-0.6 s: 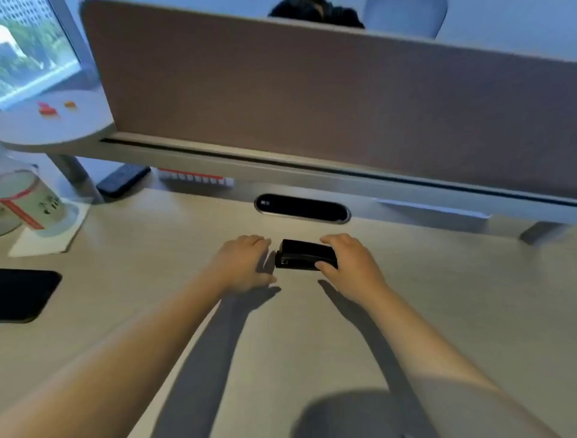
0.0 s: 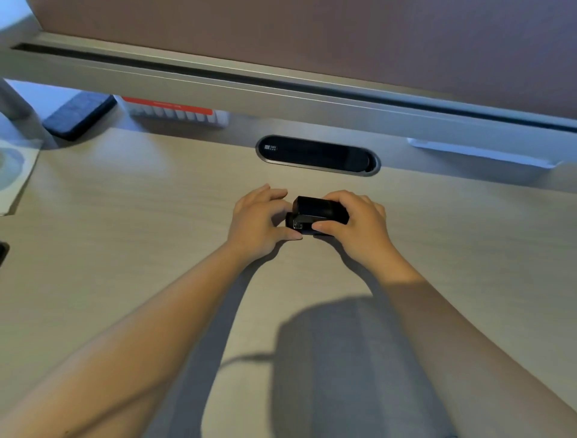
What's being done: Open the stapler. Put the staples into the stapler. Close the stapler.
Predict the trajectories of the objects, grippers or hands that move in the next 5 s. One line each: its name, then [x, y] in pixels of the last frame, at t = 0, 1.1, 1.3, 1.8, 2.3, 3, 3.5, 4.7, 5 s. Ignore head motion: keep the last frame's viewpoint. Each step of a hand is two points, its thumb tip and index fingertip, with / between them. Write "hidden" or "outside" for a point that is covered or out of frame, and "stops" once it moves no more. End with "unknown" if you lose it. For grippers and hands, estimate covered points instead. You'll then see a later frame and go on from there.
black stapler: [317, 216] [369, 312] [370, 327] [384, 386] outside outside outside outside outside
left hand: [301, 230]/[296, 209] [300, 310]/[295, 282] [304, 326]/[300, 302] [318, 382]/[312, 357] outside outside outside outside/[281, 430] outside/[280, 429]
right hand: [312, 217]/[317, 200] [454, 298]/[497, 270] [461, 326]/[483, 310] outside outside outside outside outside outside

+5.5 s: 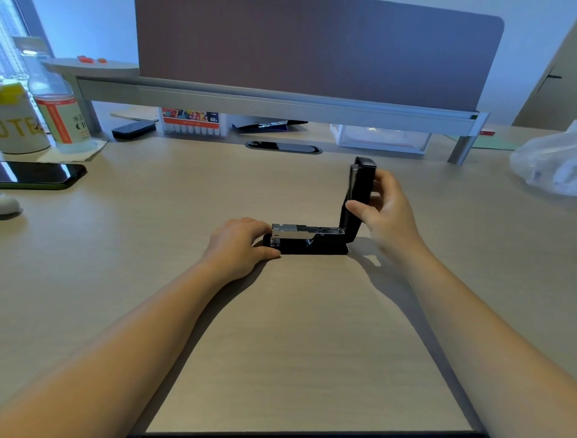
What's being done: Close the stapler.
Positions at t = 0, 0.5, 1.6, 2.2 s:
black stapler: [325, 235] [301, 229] [309, 234] [308, 215]
left hand: [279, 245]/[275, 228] [279, 245]/[276, 227] [291, 217]/[279, 221] [281, 223]/[273, 212]
right hand: [345, 199]/[355, 169] [304, 220]/[290, 185] [322, 247]/[328, 219] [323, 225]/[332, 218]

